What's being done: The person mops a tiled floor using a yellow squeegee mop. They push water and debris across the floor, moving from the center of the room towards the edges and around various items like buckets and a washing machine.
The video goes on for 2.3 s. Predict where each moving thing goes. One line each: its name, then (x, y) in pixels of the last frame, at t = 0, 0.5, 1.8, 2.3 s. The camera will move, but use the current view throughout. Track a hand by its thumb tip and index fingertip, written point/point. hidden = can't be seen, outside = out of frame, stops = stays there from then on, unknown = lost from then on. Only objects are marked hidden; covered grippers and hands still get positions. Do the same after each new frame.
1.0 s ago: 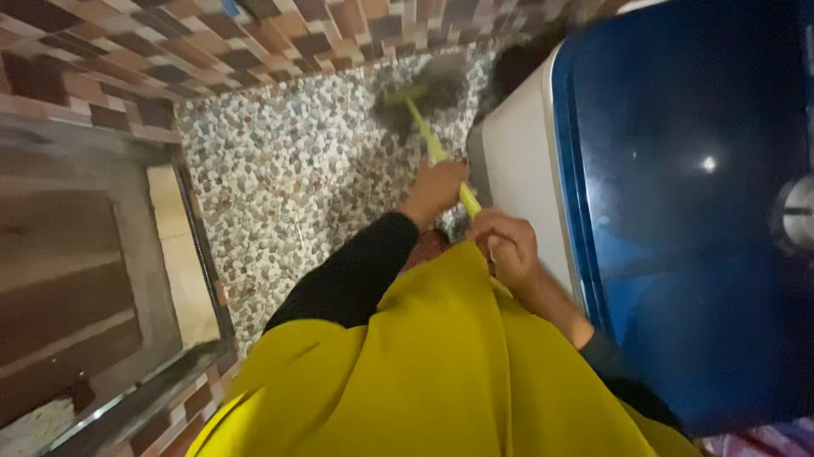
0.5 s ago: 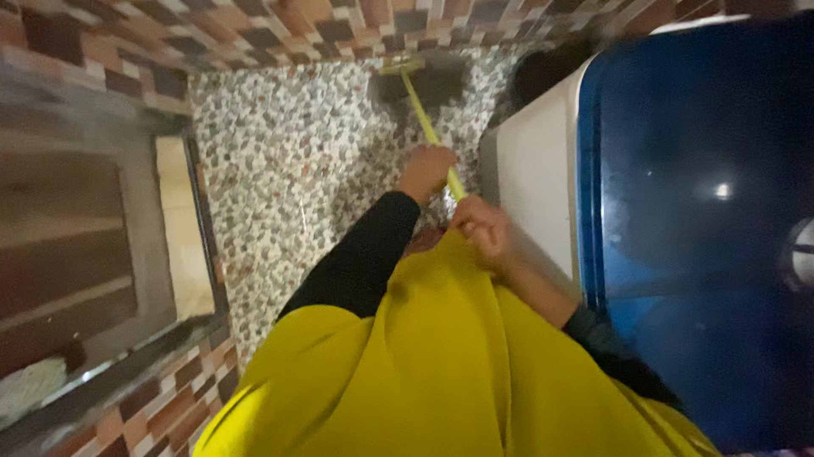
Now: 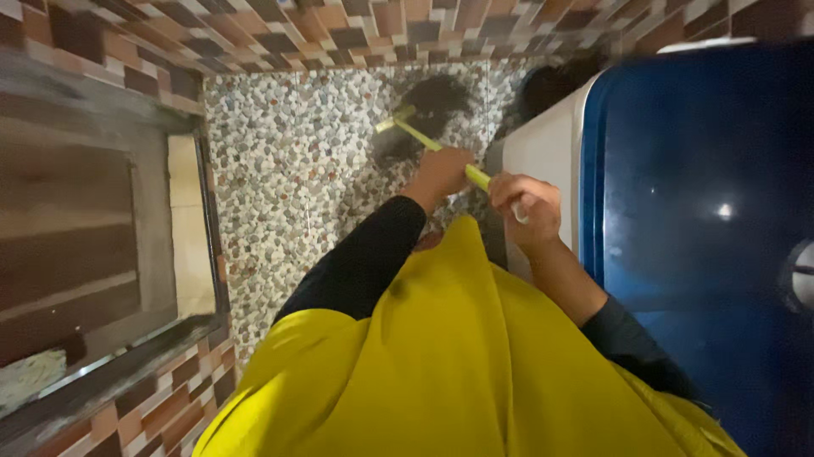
yellow squeegee mop: (435, 147) (427, 162) (355, 170) (318, 165)
left hand: (470, 175)/(464, 171) (456, 191)/(458, 187) (405, 191)/(393, 190) (366, 194)/(353, 192)
right hand: (527, 204)/(497, 206) (490, 237)/(480, 233) (391, 249)/(386, 247) (336, 256)/(322, 250)

